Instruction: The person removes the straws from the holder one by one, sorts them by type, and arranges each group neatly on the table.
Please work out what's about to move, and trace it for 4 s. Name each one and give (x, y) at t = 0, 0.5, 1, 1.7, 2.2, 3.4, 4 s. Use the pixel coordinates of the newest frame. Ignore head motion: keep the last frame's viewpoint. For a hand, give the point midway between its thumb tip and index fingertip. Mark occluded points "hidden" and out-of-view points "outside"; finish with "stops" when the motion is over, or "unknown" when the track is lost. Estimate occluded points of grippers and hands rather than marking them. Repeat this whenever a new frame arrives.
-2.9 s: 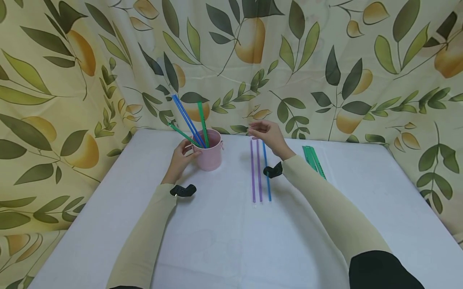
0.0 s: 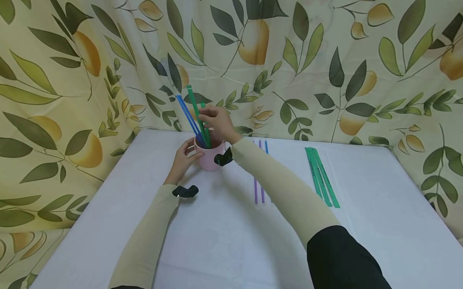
green wrapped straw: (198, 117) (204, 105) (218, 95) (259, 115) (293, 134) (340, 169) (335, 173)
right hand: (207, 114) (212, 97) (226, 85) (266, 104) (299, 120) (345, 154) (338, 160)

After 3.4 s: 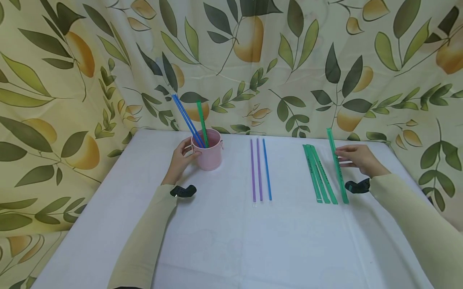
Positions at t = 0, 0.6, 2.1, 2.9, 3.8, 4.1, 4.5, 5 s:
green wrapped straw: (338, 166) (333, 170) (330, 172) stops
right hand: (343, 151) (335, 157) (330, 132) (276, 115) (220, 124) (210, 127) (203, 128) (200, 129)

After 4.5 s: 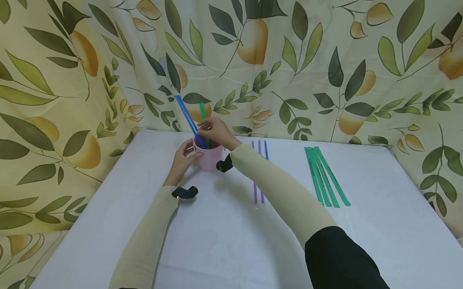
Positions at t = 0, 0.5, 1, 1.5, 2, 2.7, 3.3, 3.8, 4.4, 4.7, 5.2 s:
blue straw: (192, 122) (190, 125) (188, 129) (187, 128) (186, 128) (196, 113) (203, 98) (221, 92) (249, 109) (261, 124) (277, 146)
right hand: (206, 129) (202, 130) (201, 131) (200, 129) (195, 128) (204, 114) (208, 94) (226, 89) (255, 103) (267, 116) (281, 136)

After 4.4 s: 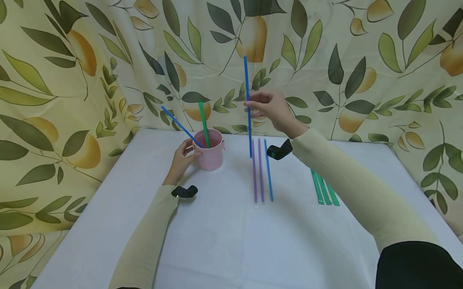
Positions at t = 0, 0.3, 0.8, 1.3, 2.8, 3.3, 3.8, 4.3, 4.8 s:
blue straw: (248, 108) (262, 122) (276, 143) (281, 159) (275, 165) stops
right hand: (254, 102) (266, 114) (281, 135) (284, 148) (283, 158) (285, 157) (287, 148) (280, 141) (260, 129)

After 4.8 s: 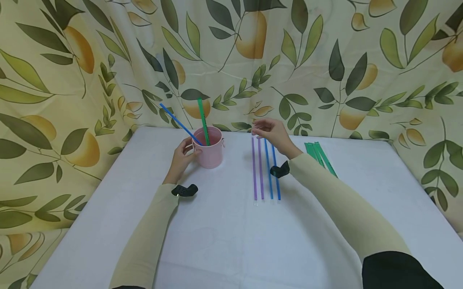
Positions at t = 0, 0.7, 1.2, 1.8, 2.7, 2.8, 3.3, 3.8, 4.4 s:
blue straw: (184, 127) (184, 127) (184, 127) (184, 130) (191, 112) (192, 110) (196, 101) (202, 96) (221, 87)
right hand: (260, 127) (212, 126) (198, 131) (195, 132) (200, 117) (201, 114) (204, 101) (209, 94) (228, 85)

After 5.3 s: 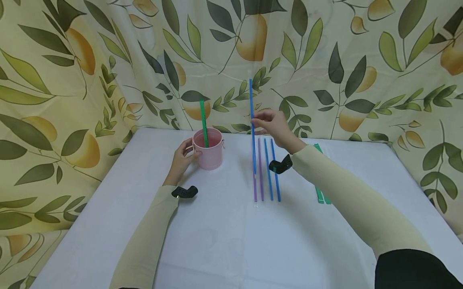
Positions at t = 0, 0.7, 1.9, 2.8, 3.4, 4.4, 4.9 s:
blue straw: (252, 126) (281, 153) (287, 166) (283, 168) (280, 168) (281, 175) (281, 175)
right hand: (260, 119) (286, 143) (292, 158) (289, 160) (291, 160) (283, 133) (260, 115)

